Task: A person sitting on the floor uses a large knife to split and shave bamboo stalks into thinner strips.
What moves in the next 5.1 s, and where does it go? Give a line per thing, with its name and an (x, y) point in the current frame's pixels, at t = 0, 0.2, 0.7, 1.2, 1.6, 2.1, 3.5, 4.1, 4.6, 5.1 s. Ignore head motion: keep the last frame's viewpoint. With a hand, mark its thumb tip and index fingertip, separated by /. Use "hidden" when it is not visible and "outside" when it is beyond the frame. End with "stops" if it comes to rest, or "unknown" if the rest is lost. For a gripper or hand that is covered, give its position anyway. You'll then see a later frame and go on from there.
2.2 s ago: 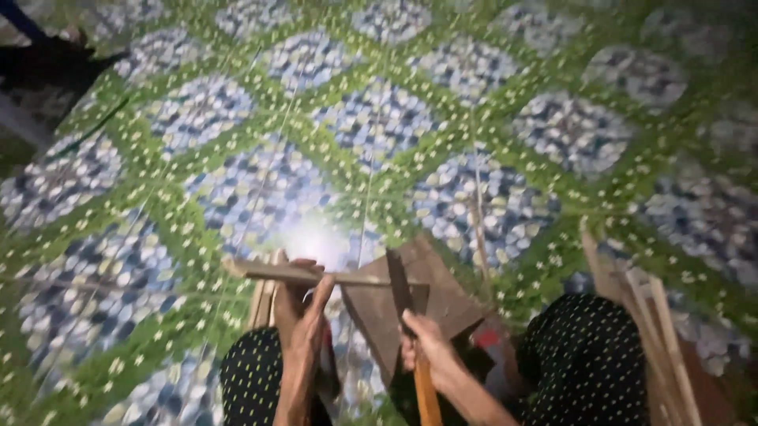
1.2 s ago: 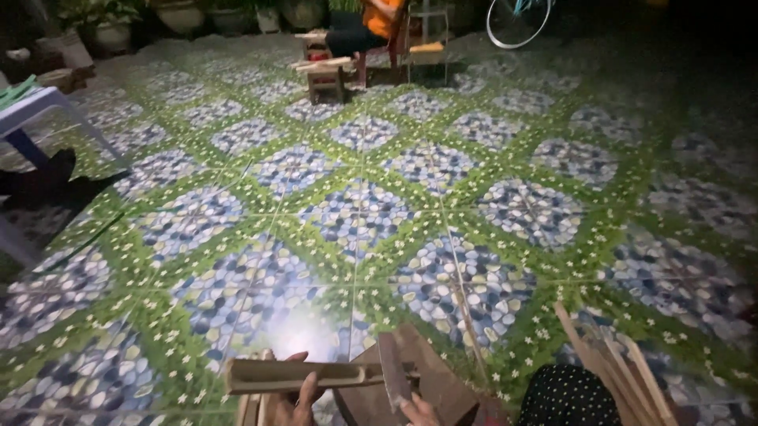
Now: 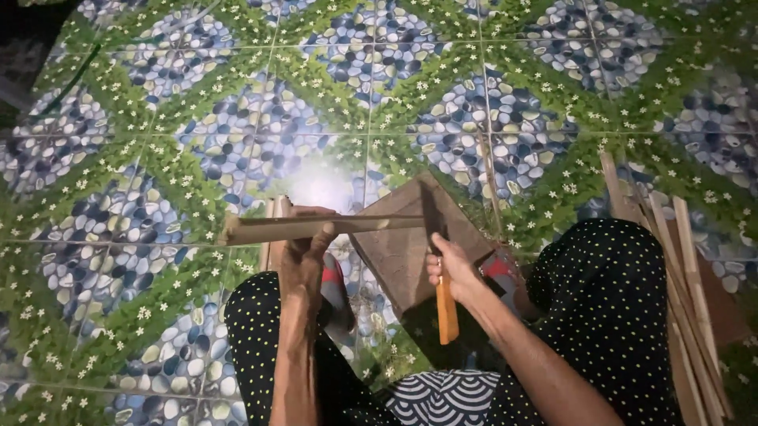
large knife with orange handle: (439, 263) (417, 262) (426, 265) (414, 269) (418, 269) (434, 264) (414, 267) (431, 261) (402, 262) (439, 258)
split bamboo piece: (332, 226) (334, 224) (332, 225) (323, 222) (323, 223) (316, 221) (312, 221) (316, 213) (314, 215) (320, 216)
left hand: (332, 221)/(328, 212) (342, 220)/(339, 216) (344, 228)/(340, 215) (338, 231)/(321, 209) (338, 227)/(320, 209) (333, 217)/(308, 209) (324, 210)/(306, 216) (317, 213)/(311, 219) (314, 215)/(307, 217) (319, 215)/(314, 219)
right hand: (427, 234)/(430, 247) (408, 236)/(412, 249) (413, 238)/(415, 252) (402, 242)/(406, 258) (405, 242)/(408, 258) (423, 240)/(424, 254) (404, 240)/(404, 257) (421, 235)/(421, 251) (390, 238)/(393, 255) (428, 232)/(428, 245)

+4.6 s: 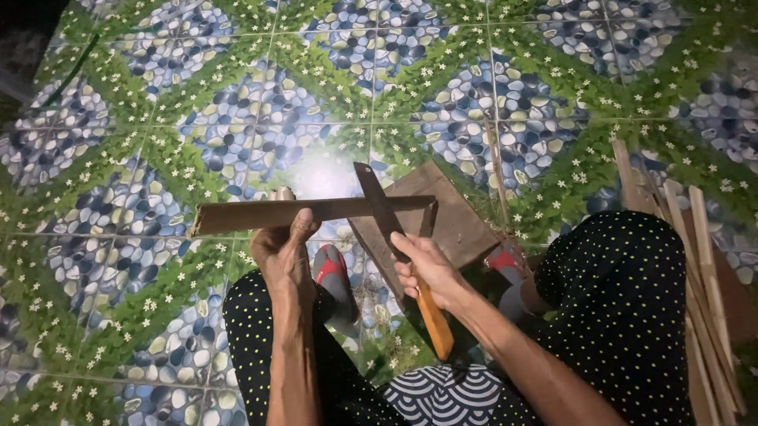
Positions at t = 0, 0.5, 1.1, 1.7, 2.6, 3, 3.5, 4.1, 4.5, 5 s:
large knife with orange handle: (405, 258) (443, 252) (416, 255) (432, 254) (416, 247) (428, 246) (410, 252) (411, 250) (416, 251) (427, 248)
split bamboo piece: (314, 211) (320, 212) (324, 212) (321, 213) (336, 219) (337, 218) (337, 219) (335, 221) stops
left hand: (313, 211)/(306, 212) (318, 211)/(314, 215) (325, 210)/(318, 214) (308, 210)/(297, 199) (334, 201)/(325, 201) (335, 208)/(320, 197) (328, 208)/(318, 201) (323, 213)/(312, 205) (322, 220)/(309, 214) (324, 223)/(312, 216)
right hand: (392, 233)/(396, 250) (432, 226)/(432, 239) (408, 227)/(408, 245) (422, 228)/(420, 241) (406, 225)/(405, 240) (414, 224)/(413, 240) (400, 225)/(403, 239) (403, 227)/(404, 245) (406, 230)/(405, 245) (413, 227)/(411, 244)

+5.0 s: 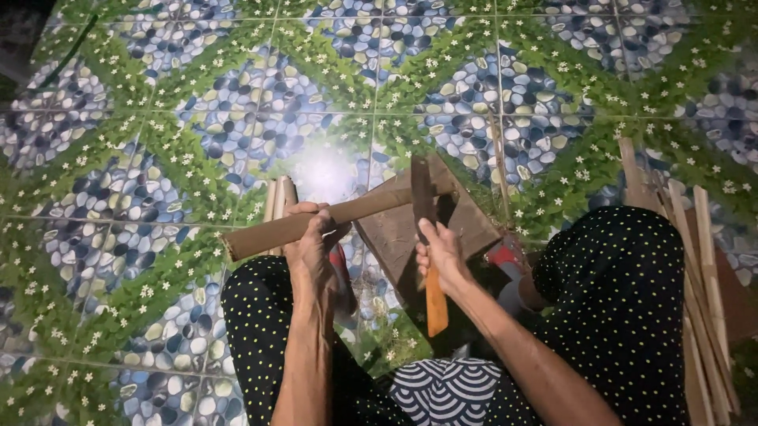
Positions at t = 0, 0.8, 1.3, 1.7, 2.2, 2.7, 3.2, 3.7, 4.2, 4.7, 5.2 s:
large knife with orange handle: (430, 243) (416, 248) (426, 247) (413, 250) (440, 239) (417, 249) (425, 238) (442, 237) (433, 224) (429, 202) (484, 197)
split bamboo piece: (336, 215) (332, 220) (347, 222) (348, 221) (349, 209) (340, 209) (349, 210) (353, 215) (355, 210) (351, 214) (471, 147)
left hand: (327, 214)/(315, 207) (319, 216)/(305, 210) (332, 224)/(315, 217) (330, 223)/(317, 219) (344, 209)/(333, 192) (338, 200)/(326, 188) (354, 210)/(343, 188) (356, 215)/(344, 194) (360, 210)/(352, 192) (379, 220)/(377, 204) (378, 212)/(374, 193)
right hand: (417, 221)/(414, 238) (407, 226)/(406, 243) (415, 225)/(414, 238) (405, 229)/(404, 244) (429, 216)/(427, 228) (408, 222)/(406, 233) (416, 214)/(414, 231) (428, 212)/(427, 226) (416, 211)/(422, 217) (410, 219)/(420, 199) (467, 177)/(476, 183)

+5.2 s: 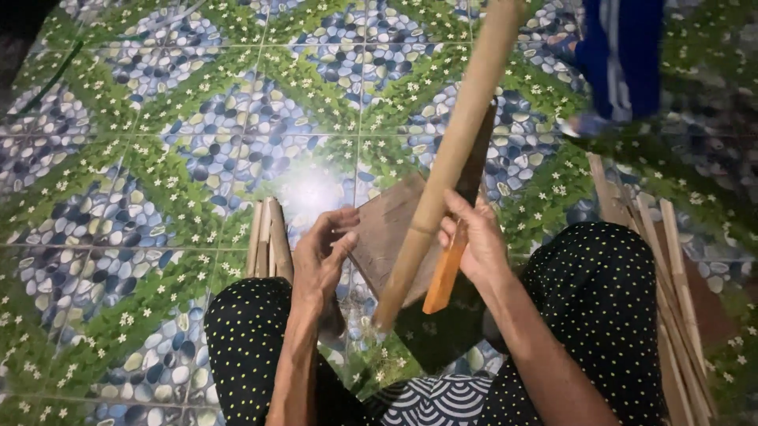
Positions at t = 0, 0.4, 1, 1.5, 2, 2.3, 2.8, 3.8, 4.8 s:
large knife with orange handle: (462, 213) (473, 214) (442, 242) (440, 254) (443, 253) (443, 253) (417, 253) (390, 262) (389, 262)
split bamboo piece: (448, 166) (429, 216) (357, 217) (331, 223) stops
left hand: (360, 231)/(356, 212) (396, 261)/(402, 250) (328, 210)/(318, 205) (313, 222)/(308, 206) (318, 234)/(309, 216) (321, 231)/(310, 216) (321, 228)/(313, 213) (311, 222)/(302, 211) (312, 221)/(303, 212)
right hand: (445, 195)/(454, 200) (472, 183)/(480, 203) (441, 216)/(434, 218) (438, 238)/(440, 238) (439, 233)/(436, 243) (437, 229)/(435, 240) (411, 227)/(410, 241) (387, 235)/(387, 249) (386, 234)/(383, 250)

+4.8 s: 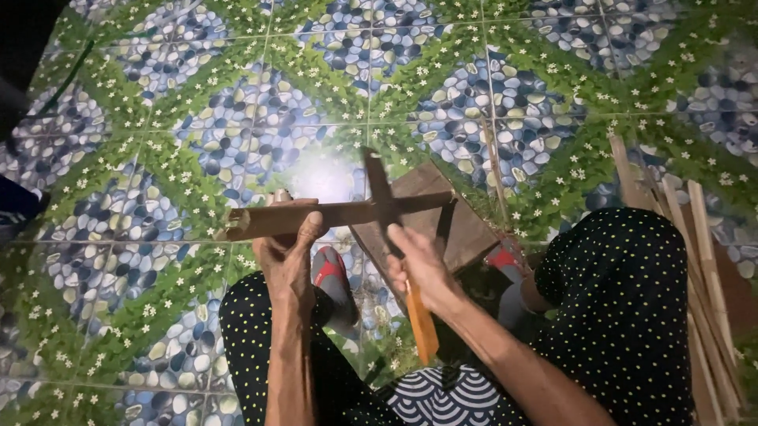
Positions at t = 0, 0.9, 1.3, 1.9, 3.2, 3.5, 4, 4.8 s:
large knife with orange handle: (399, 253) (413, 250) (434, 239) (436, 256) (417, 256) (411, 259) (435, 250) (442, 243)
left hand: (319, 213)/(310, 204) (319, 211)/(299, 194) (322, 212)/(297, 193) (315, 213)/(290, 198) (318, 207)/(297, 208) (319, 206)/(297, 208) (320, 210)/(314, 211) (326, 215)/(317, 208)
right hand: (395, 224)/(393, 241) (404, 226)/(400, 241) (424, 217)/(424, 222) (428, 231)/(429, 242) (404, 229)/(402, 247) (400, 230)/(399, 247) (424, 221)/(420, 237) (431, 216)/(428, 231)

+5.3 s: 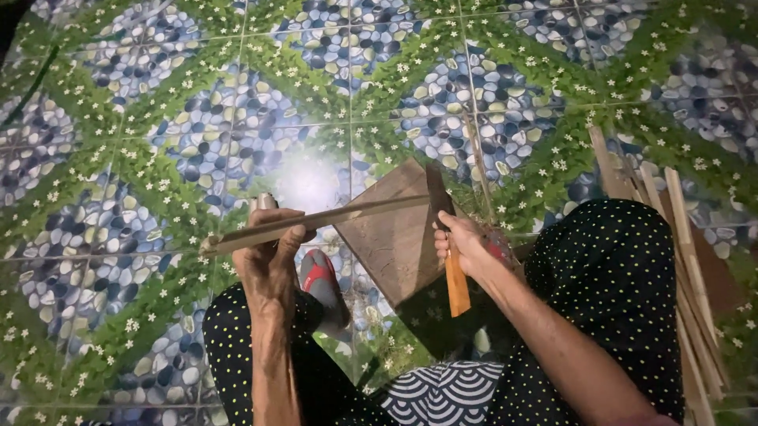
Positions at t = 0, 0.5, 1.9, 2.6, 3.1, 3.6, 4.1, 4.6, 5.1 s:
large knife with orange handle: (448, 237) (439, 241) (419, 252) (414, 251) (402, 254) (409, 249) (407, 252) (398, 254) (414, 244)
left hand: (307, 216)/(300, 210) (308, 218)/(305, 213) (317, 217)/(313, 212) (316, 214)/(313, 211) (313, 210)/(306, 210) (308, 214)/(308, 218) (313, 221)/(311, 225) (305, 214)/(299, 215) (306, 212)/(302, 205)
right hand: (439, 212)/(436, 225) (429, 214)/(428, 229) (403, 222)/(406, 237) (398, 221)/(402, 238) (389, 224)/(390, 243) (394, 223)/(392, 243) (390, 222)/(390, 244) (385, 229)/(383, 241) (399, 223)/(398, 231)

